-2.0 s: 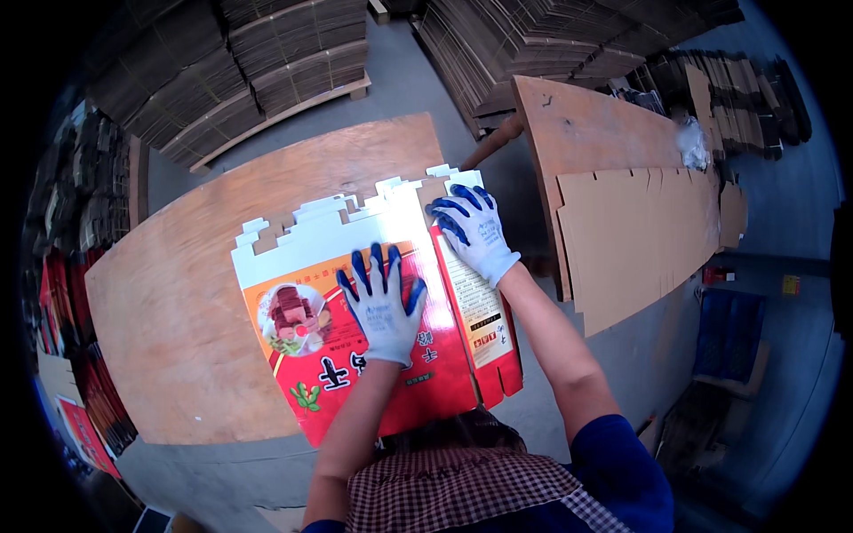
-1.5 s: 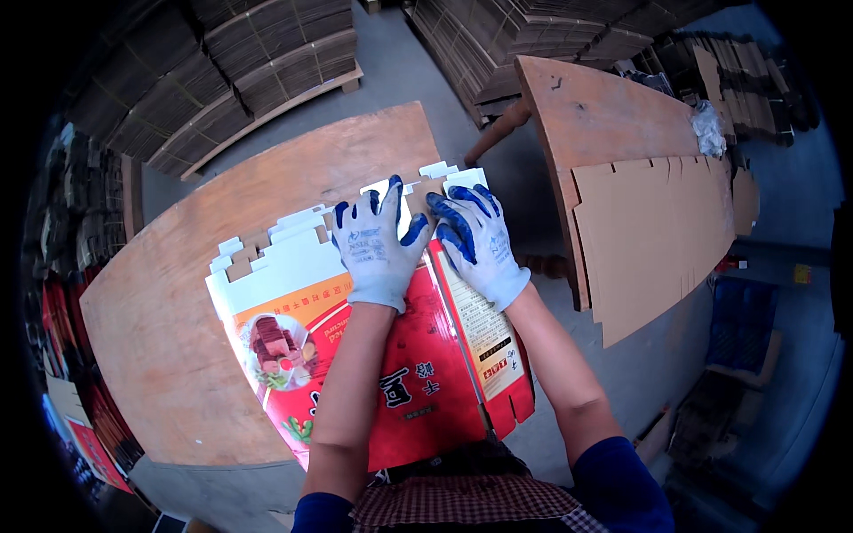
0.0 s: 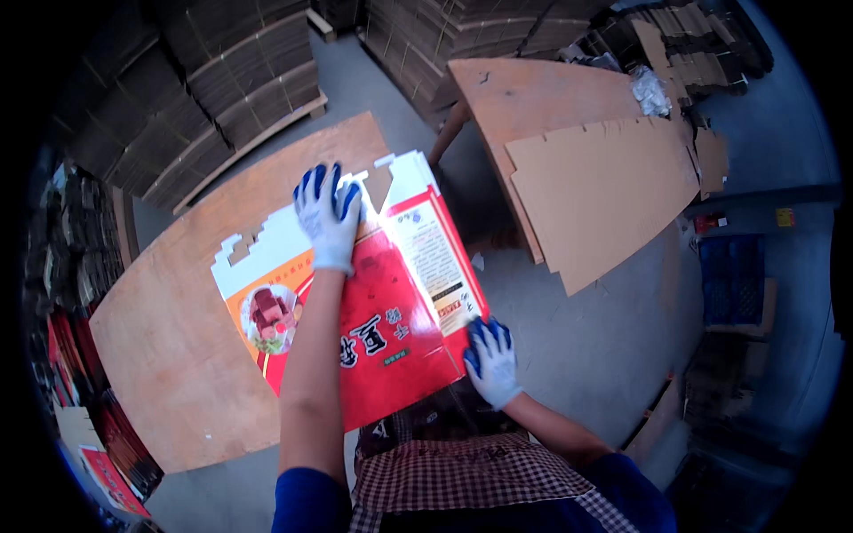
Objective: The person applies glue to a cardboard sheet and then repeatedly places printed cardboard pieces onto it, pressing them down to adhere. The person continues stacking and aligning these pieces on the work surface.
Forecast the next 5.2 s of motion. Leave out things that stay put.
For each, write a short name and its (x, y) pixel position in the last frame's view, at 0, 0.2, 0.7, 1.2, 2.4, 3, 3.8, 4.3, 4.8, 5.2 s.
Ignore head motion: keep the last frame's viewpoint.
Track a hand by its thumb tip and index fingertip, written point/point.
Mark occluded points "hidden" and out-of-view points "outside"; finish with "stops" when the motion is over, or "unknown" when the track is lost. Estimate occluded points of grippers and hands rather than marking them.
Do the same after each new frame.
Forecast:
red printed cardboard box blank: (353, 296) (371, 291) (359, 294) (353, 294) hidden hidden hidden hidden hidden hidden
red printed cardboard box blank: (602, 193) (602, 193) (615, 193) (654, 215) (363, 301) (343, 307) (344, 304) (356, 295) (361, 294) (360, 301)
red printed cardboard box blank: hidden hidden hidden hidden (617, 194) (617, 194) (617, 194) (617, 194) (611, 192) (590, 206)
left hand: (356, 193)/(340, 168) (326, 269)/(303, 242) (327, 328)/(295, 306) (332, 323)/(302, 300) (404, 292)/(383, 259) (406, 298)/(386, 268) (410, 299)/(390, 269) (403, 297)/(383, 264) (396, 298)/(377, 262) (387, 304)/(372, 274)
right hand: (468, 352)/(479, 322) (524, 298)/(552, 265) (554, 271)/(562, 241) (783, 307)/(785, 262) (512, 280)/(522, 259) (433, 224)/(425, 198) (403, 222)/(396, 200) (455, 348)/(456, 319) (555, 264)/(567, 236) (623, 251)/(626, 218)

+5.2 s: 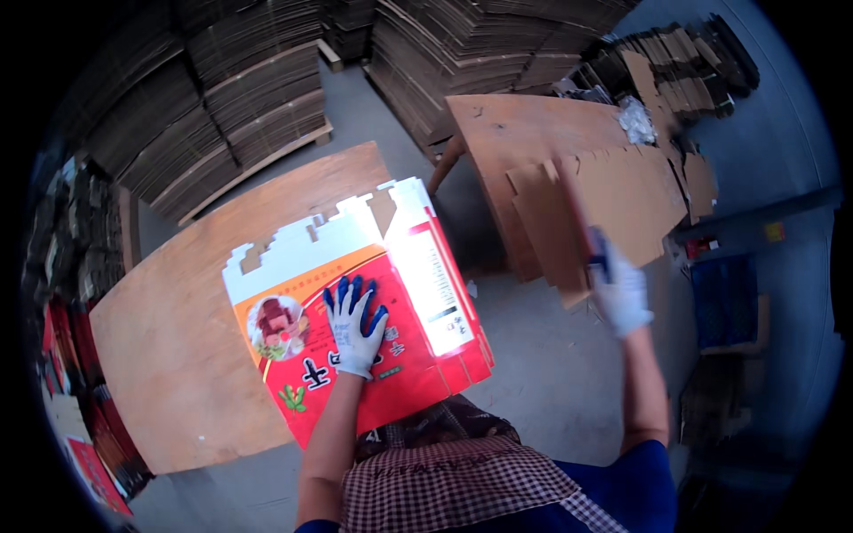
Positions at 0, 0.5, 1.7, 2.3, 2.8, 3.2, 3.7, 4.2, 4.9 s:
red printed cardboard box blank: (357, 313) (258, 323) hidden hidden hidden hidden hidden hidden hidden
red printed cardboard box blank: (566, 227) (389, 315) (345, 318) (344, 317) (337, 313) (349, 306) (359, 304) (350, 319) hidden
red printed cardboard box blank: (633, 200) (633, 200) (633, 200) (633, 200) (633, 200) (633, 200) (595, 212) (599, 211) (327, 350)
left hand: (382, 317)/(369, 290) (277, 342)/(289, 318) unknown
right hand: (597, 264)/(599, 235) (551, 309)/(555, 266) (456, 259)/(451, 241) (402, 241)/(396, 231) (402, 245)/(400, 223) (437, 366)/(436, 339) (544, 282)/(560, 255) (690, 257)/(696, 220) (445, 350)/(456, 316)

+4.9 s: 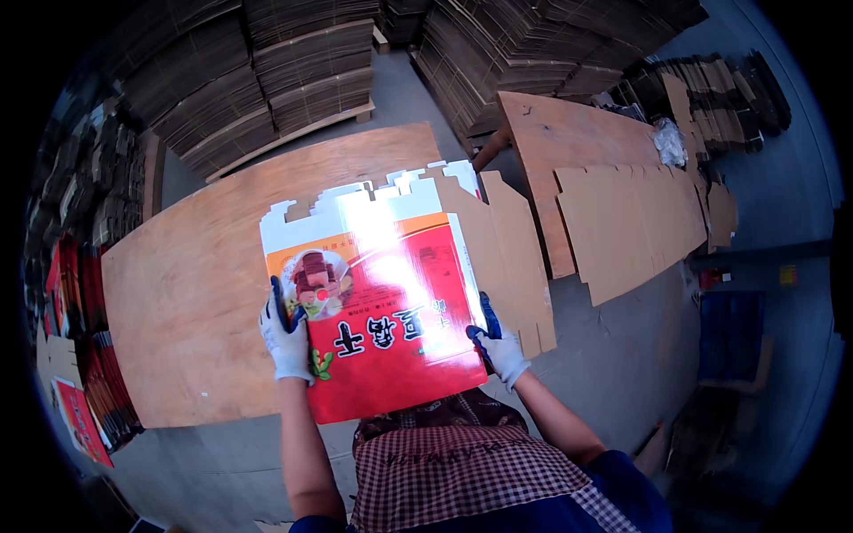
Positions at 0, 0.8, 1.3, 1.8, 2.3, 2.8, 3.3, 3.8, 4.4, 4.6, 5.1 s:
red printed cardboard box blank: (393, 300) (383, 287) (371, 283) (389, 272) (390, 266) (413, 264) (439, 259) (409, 281) hidden hidden hidden
red printed cardboard box blank: (629, 227) (629, 227) (629, 227) (629, 227) (629, 227) (629, 227) (637, 212) (634, 214) (400, 298) (400, 289) (406, 274)
left hand: (304, 307)/(280, 276) (451, 272)/(435, 240) (444, 277)/(428, 243) (444, 288)/(427, 251) (440, 285)/(425, 250) (439, 283)/(425, 246) (430, 287)/(418, 249) (386, 301)/(377, 271) (293, 305)/(289, 281) (305, 295)/(289, 269) (446, 285)/(434, 253)
right hand: (472, 331)/(485, 300) (549, 241)/(543, 250) (485, 231)/(483, 206) (459, 227)/(455, 203) (453, 230)/(457, 207) (518, 323)/(539, 302) (577, 274)/(581, 257) (721, 257)/(718, 230) (494, 324)/(498, 294) (477, 331)/(485, 298) (554, 273)/(554, 265)

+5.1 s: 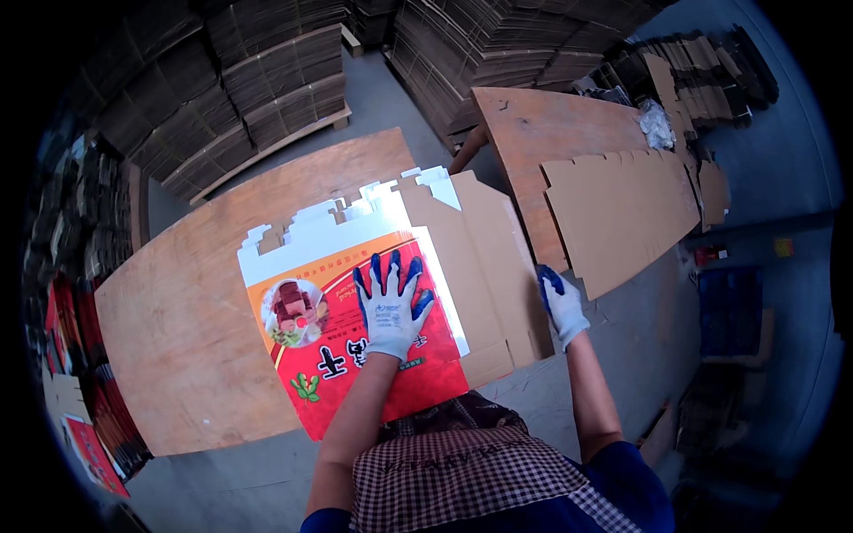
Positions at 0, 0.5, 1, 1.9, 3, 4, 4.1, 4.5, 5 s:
red printed cardboard box blank: (380, 304) (362, 306) (359, 303) (381, 293) (296, 324) hidden hidden hidden hidden
red printed cardboard box blank: (620, 216) (620, 216) (620, 216) (620, 216) (496, 254) (391, 300) (386, 302) (373, 304) (371, 304)
left hand: (429, 301)/(415, 269) (428, 301)/(415, 272) (428, 300)/(414, 273) (413, 299)/(405, 266) (329, 330)/(325, 301) unknown
right hand: (541, 278)/(541, 268) (434, 220)/(423, 200) (425, 229)/(419, 212) (543, 293)/(576, 267) (677, 293)/(671, 249) (550, 290)/(555, 280) (556, 286)/(552, 280) (465, 224)/(459, 200) (442, 232)/(436, 215)

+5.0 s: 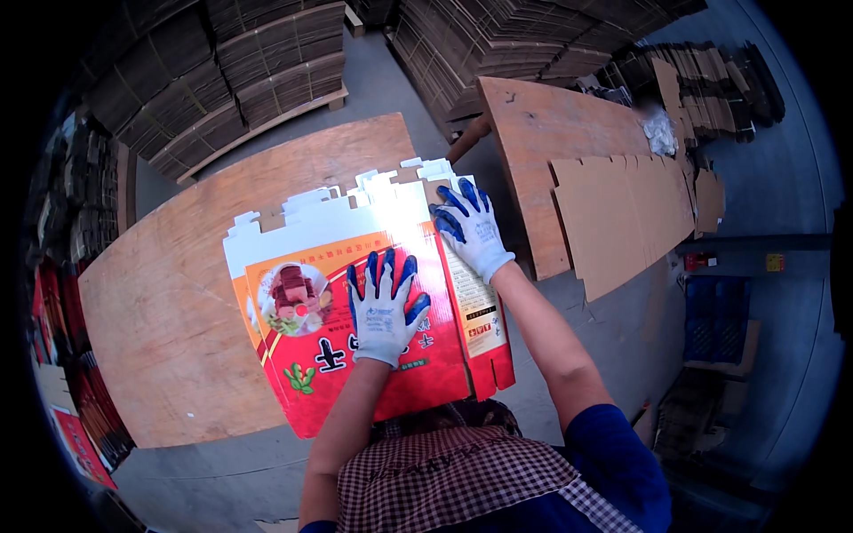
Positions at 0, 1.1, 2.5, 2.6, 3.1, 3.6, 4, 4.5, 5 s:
red printed cardboard box blank: (364, 300) (373, 292) (371, 289) (375, 292) (271, 328) hidden hidden hidden hidden
red printed cardboard box blank: (624, 217) (624, 217) (635, 220) (654, 214) (446, 276) (375, 308) (381, 302) (372, 302) (366, 298)
left hand: (425, 307)/(408, 273) (291, 304)/(252, 295) (348, 307)/(319, 280) (353, 305)/(324, 278) (289, 315)/(290, 283) (273, 319)/(247, 295) (431, 289)/(416, 248) unknown
right hand: (441, 228)/(436, 210) (460, 277)/(481, 256) (650, 264)/(662, 246) (680, 272)/(690, 252) (607, 316)/(600, 304) (455, 348)/(449, 335) (453, 357)/(450, 346) (537, 285)/(529, 269) (437, 213)/(432, 189)

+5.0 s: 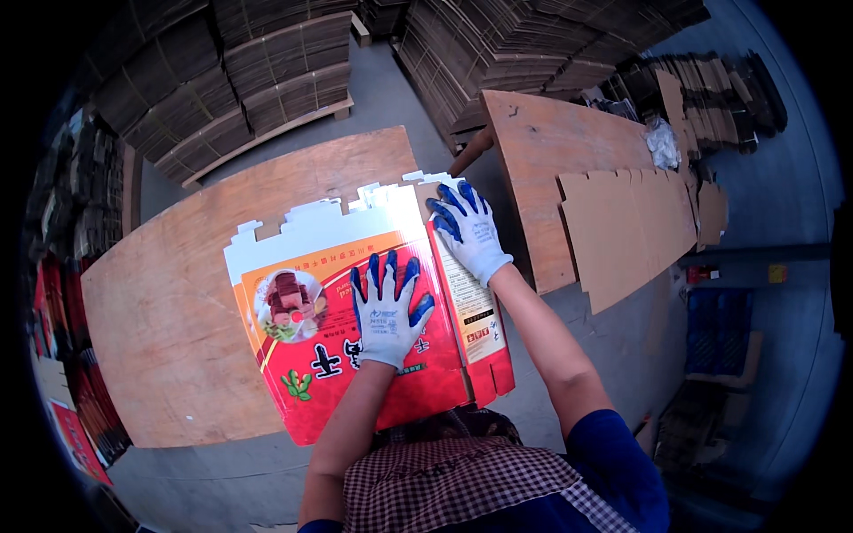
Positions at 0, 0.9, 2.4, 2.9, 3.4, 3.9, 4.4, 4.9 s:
red printed cardboard box blank: (367, 309) (369, 304) (279, 314) hidden hidden hidden hidden hidden
red printed cardboard box blank: (629, 231) (629, 231) (464, 281) (372, 317) (383, 305) (366, 309) (366, 308) (372, 302)
left hand: (430, 308)/(411, 269) (423, 303)/(408, 265) (305, 312)/(329, 284) (281, 329)/(254, 301) (421, 306)/(405, 266) (422, 309)/(403, 275) (425, 310)/(405, 275) (417, 305)/(402, 267)
right hand: (438, 226)/(433, 202) (469, 354)/(481, 324) (637, 314)/(639, 275) (463, 353)/(472, 320) (553, 287)/(554, 276) (444, 228)/(438, 203) (425, 230)/(421, 206) (455, 336)/(462, 306)

